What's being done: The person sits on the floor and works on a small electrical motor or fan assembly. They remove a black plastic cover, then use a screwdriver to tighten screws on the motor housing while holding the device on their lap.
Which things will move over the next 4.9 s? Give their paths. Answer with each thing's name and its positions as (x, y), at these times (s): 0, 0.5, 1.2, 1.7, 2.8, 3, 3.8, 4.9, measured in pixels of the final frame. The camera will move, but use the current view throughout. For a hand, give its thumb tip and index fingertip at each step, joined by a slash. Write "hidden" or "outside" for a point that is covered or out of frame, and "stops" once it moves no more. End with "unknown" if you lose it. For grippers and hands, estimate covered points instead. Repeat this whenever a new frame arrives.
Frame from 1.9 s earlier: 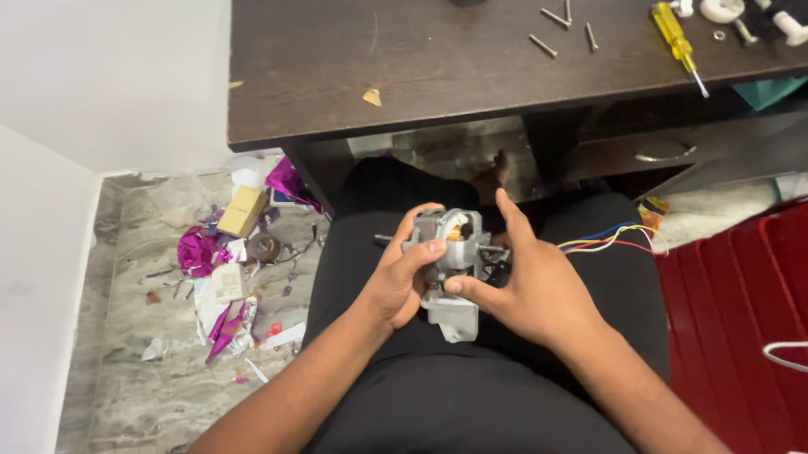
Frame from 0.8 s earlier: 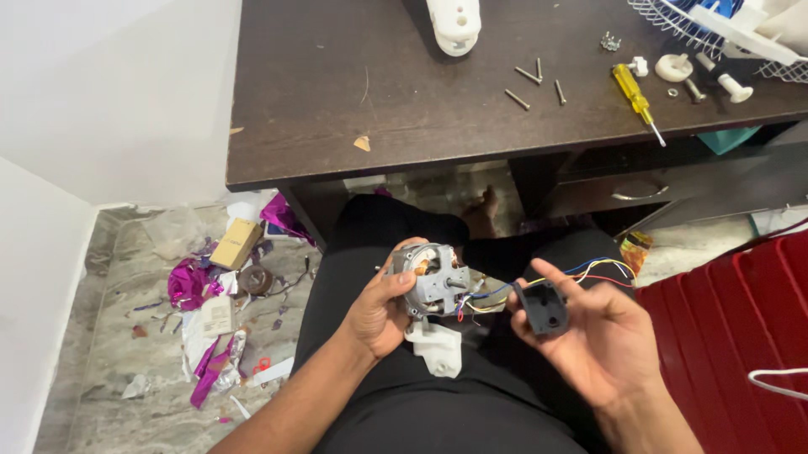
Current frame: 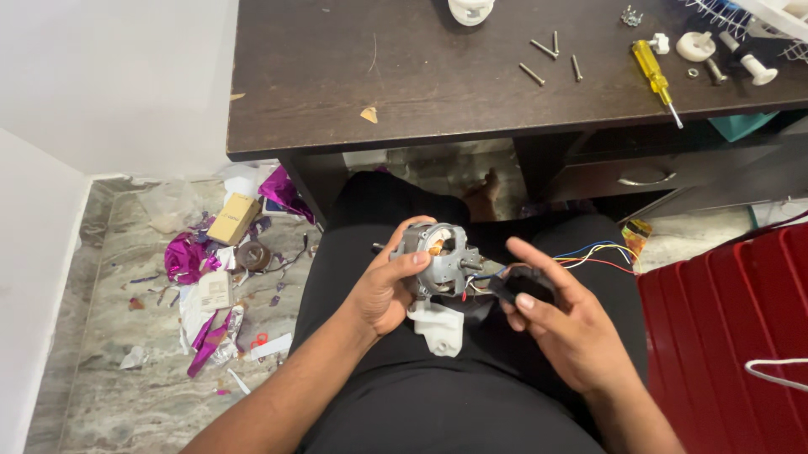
black plastic cover: (525, 289) (525, 294) (523, 289) (506, 294) (488, 283) (507, 279) (525, 278) (498, 273)
right hand: (520, 300)/(511, 247) (520, 298)/(524, 257) (505, 295)/(507, 257) (507, 297)/(499, 253) (494, 313)/(499, 250) (505, 303)/(514, 248) (559, 260)/(524, 246) (508, 266)/(506, 296)

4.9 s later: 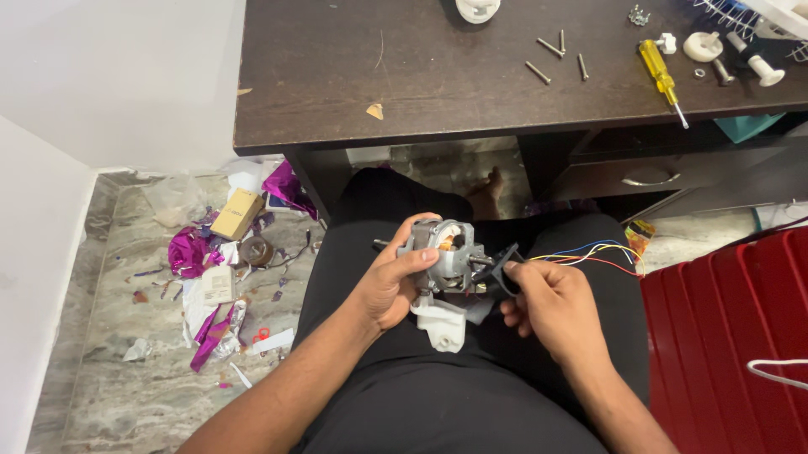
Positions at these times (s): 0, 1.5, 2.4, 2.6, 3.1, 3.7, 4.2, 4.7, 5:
silver fan motor with white bracket and wires: (446, 256) (440, 259) (430, 258) (419, 252) (417, 256) (441, 260) (435, 268) (433, 264) (428, 271)
black plastic cover: (504, 271) (473, 277) (447, 286) (426, 264) (427, 267) (466, 258) (474, 269) (459, 288) (443, 299)
left hand: (434, 253)/(439, 219) (427, 260)/(443, 220) (404, 259)/(439, 221) (388, 232)/(431, 219) (388, 236)/(432, 224) (425, 234)/(454, 237) (438, 257)/(445, 241) (432, 277)/(443, 233) (412, 281)/(443, 234)
right hand: (514, 263)/(512, 294) (481, 299)/(492, 253) (444, 320)/(472, 261) (419, 292)/(450, 242) (413, 290)/(446, 248) (464, 275)/(472, 252) (472, 285)/(475, 260) (465, 311)/(467, 270) (443, 331)/(439, 286)

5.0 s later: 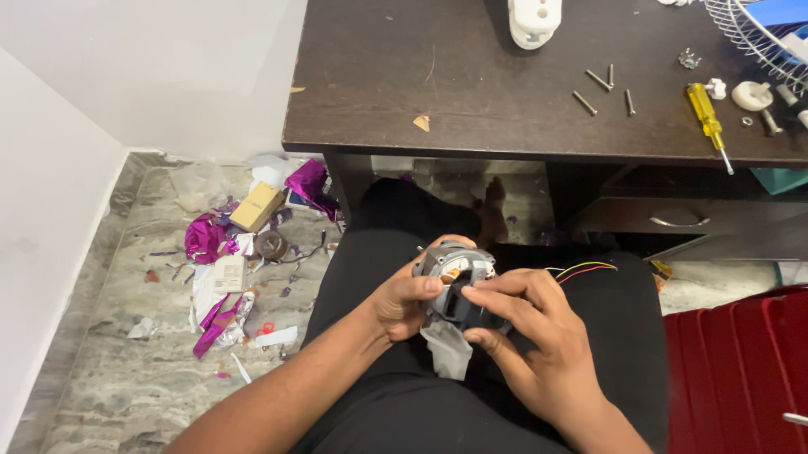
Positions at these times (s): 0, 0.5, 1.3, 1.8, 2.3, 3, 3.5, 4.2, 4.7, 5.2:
silver fan motor with white bracket and wires: (454, 279) (456, 269) (457, 278) (455, 281) (456, 281) (518, 327) (525, 339) (586, 290) (580, 278) (588, 271)
black plastic cover: (471, 306) (470, 275) (562, 275) (581, 178) (521, 96) stops
left hand: (440, 286)/(471, 245) (443, 257)/(473, 251) (421, 266)/(475, 241) (417, 275)/(477, 247) (424, 271)/(473, 249) (510, 373)/(494, 222) (532, 390)/(489, 225) (391, 284)/(340, 282) (531, 284)/(487, 217) (523, 282)/(511, 232)
right hand: (467, 338)/(469, 293) (475, 297)/(486, 252) (584, 290)/(613, 259) (594, 197)/(619, 171) (534, 87)/(556, 57) (564, 380)/(516, 267) (575, 374)/(508, 290) (664, 299)/(565, 258) (640, 269)/(565, 255) (611, 268)/(541, 273)

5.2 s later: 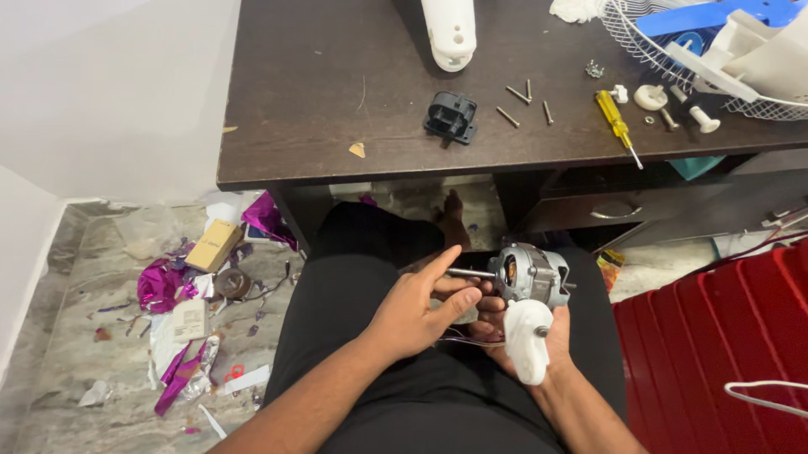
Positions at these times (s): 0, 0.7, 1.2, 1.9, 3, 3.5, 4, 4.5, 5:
silver fan motor with white bracket and wires: (533, 277) (541, 280) (528, 278) (472, 276) (448, 262) (446, 268) (455, 270) (432, 239) (441, 254)
left hand: (472, 297)/(459, 250) (370, 288)/(319, 286) (393, 289)/(367, 264) (484, 293)/(458, 237) (447, 247)/(454, 242) (439, 253)/(453, 256) (448, 268)/(466, 254) (416, 230)/(438, 226) (434, 251)/(443, 242)
right hand: (554, 271)/(491, 285) (549, 275)/(500, 285) (560, 263)/(491, 283) (487, 280)/(478, 264) (465, 271)/(461, 253) (464, 275)/(461, 265) (469, 282)/(474, 260) (527, 234)/(523, 228) (545, 120)/(559, 116)

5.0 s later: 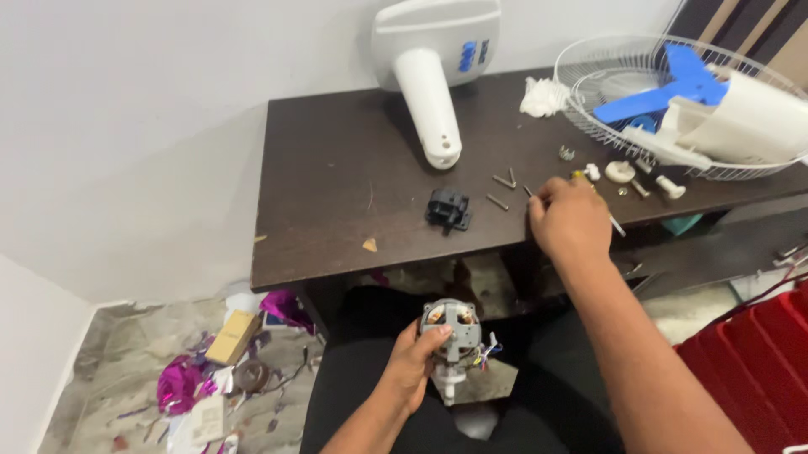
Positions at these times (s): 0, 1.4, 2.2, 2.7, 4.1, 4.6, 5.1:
silver fan motor with white bracket and wires: (451, 330) (452, 343) (460, 338) (462, 343) (441, 326) stops
long metal screw: (529, 193) (481, 340) hidden hidden hidden hidden hidden
long metal screw: (497, 202) (497, 202) (497, 202) (497, 202) (495, 203) (483, 347) (468, 353)
left hand: (443, 329)/(451, 318) (461, 351)/(445, 322) (467, 355)/(452, 316) (466, 362)/(456, 315) (432, 317)/(444, 321) stops
right hand: (530, 201)/(541, 197) (487, 342)/(488, 332) (492, 337)/(492, 315) (494, 345)/(483, 316) (503, 205)/(515, 207) (490, 350)/(494, 340) (473, 354)/(477, 344)

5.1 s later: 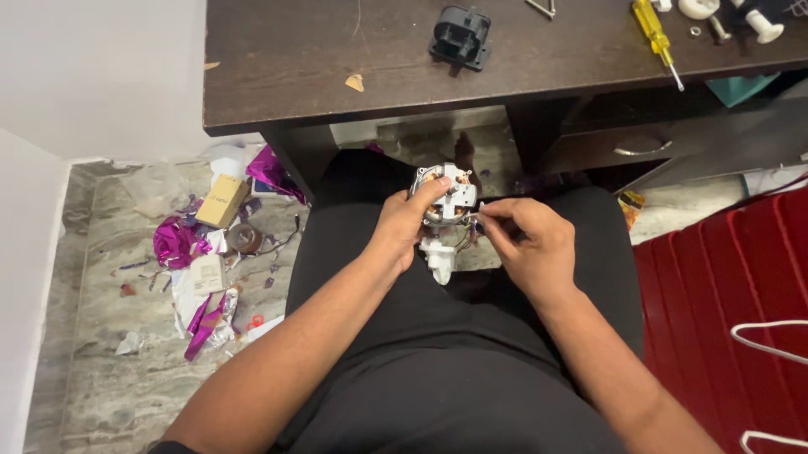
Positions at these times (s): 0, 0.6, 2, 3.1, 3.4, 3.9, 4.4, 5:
silver fan motor with white bracket and wires: (446, 194) (444, 194) (447, 194) (457, 207) (469, 210) (468, 212) (468, 222) (465, 259)
left hand: (442, 181)/(451, 191) (444, 180)/(452, 190) (447, 183)/(451, 192) (458, 194)/(467, 201) (469, 193)/(476, 202) (462, 189)/(472, 208) (455, 181)/(474, 226) (447, 218)/(476, 260)
right hand: (481, 217)/(488, 205) (472, 228)/(474, 217) (466, 225)/(473, 217) (508, 196)/(506, 182) (507, 199)/(506, 188) (503, 196)/(501, 186) (509, 210)/(500, 194) (516, 241)/(500, 237)

